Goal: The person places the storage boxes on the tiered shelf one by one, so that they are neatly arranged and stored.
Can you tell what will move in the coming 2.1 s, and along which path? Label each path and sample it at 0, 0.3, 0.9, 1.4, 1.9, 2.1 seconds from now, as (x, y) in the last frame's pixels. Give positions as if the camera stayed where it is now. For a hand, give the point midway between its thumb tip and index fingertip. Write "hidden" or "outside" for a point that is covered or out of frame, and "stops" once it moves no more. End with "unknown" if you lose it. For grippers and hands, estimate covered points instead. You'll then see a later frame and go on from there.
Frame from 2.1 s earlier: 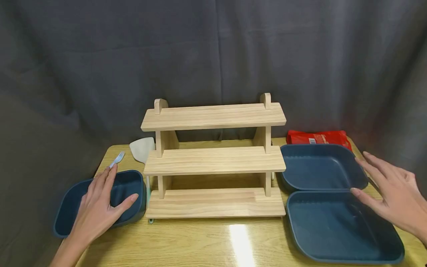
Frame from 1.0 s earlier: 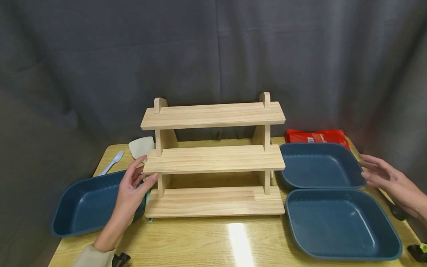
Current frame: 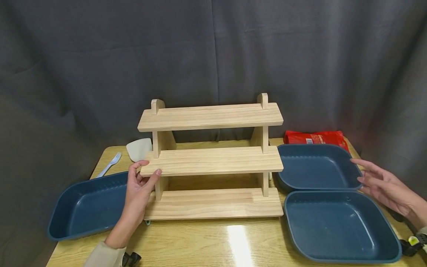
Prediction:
dark blue plastic storage box: (318, 168) (319, 166) (333, 152) (355, 128) (344, 102) hidden
right hand: (348, 166) (350, 165) (371, 152) (396, 130) (395, 99) unknown

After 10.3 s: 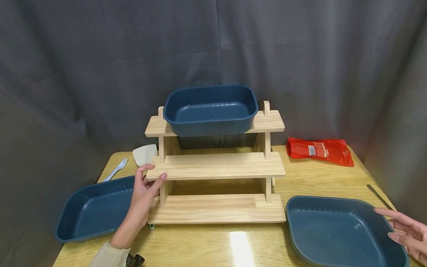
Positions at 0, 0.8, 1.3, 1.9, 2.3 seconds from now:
dark blue plastic storage box: (345, 233) (353, 224) (351, 204) (341, 177) hidden
right hand: (373, 216) (384, 207) (387, 191) (381, 166) unknown

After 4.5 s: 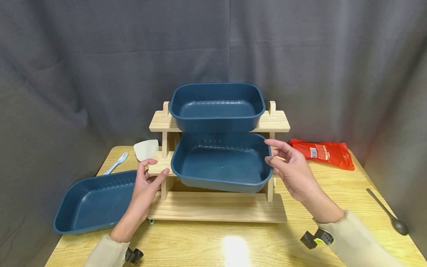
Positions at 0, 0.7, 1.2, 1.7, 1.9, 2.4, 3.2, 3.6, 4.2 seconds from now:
dark blue plastic storage box: (222, 161) (217, 157) (217, 157) (216, 157) (216, 157) (217, 154) stops
right hand: (265, 149) (258, 148) (257, 150) (255, 158) (256, 156) (257, 150) (256, 146) stops

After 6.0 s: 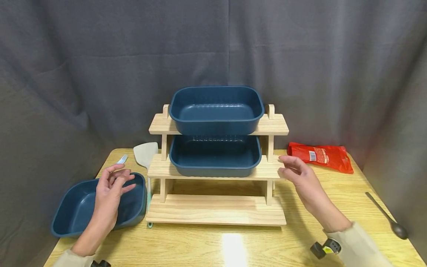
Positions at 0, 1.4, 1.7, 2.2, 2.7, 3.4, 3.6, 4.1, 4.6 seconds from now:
left hand: (132, 167) (71, 178) (67, 183) (71, 190) (78, 196) (81, 201) (79, 200) (74, 201) (67, 203)

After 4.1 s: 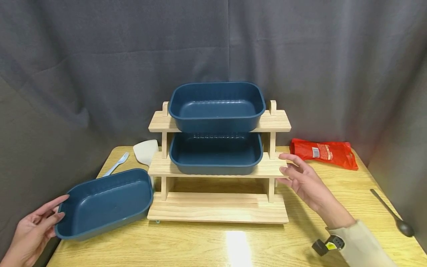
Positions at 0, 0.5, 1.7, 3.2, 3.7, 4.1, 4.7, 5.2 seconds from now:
dark blue plastic storage box: (105, 204) (100, 206) (109, 216) (162, 218) (179, 215) (192, 215) (206, 212) (211, 212)
left hand: (76, 199) (69, 201) (80, 202) (131, 199) (145, 196) (158, 196) (170, 194) (174, 195)

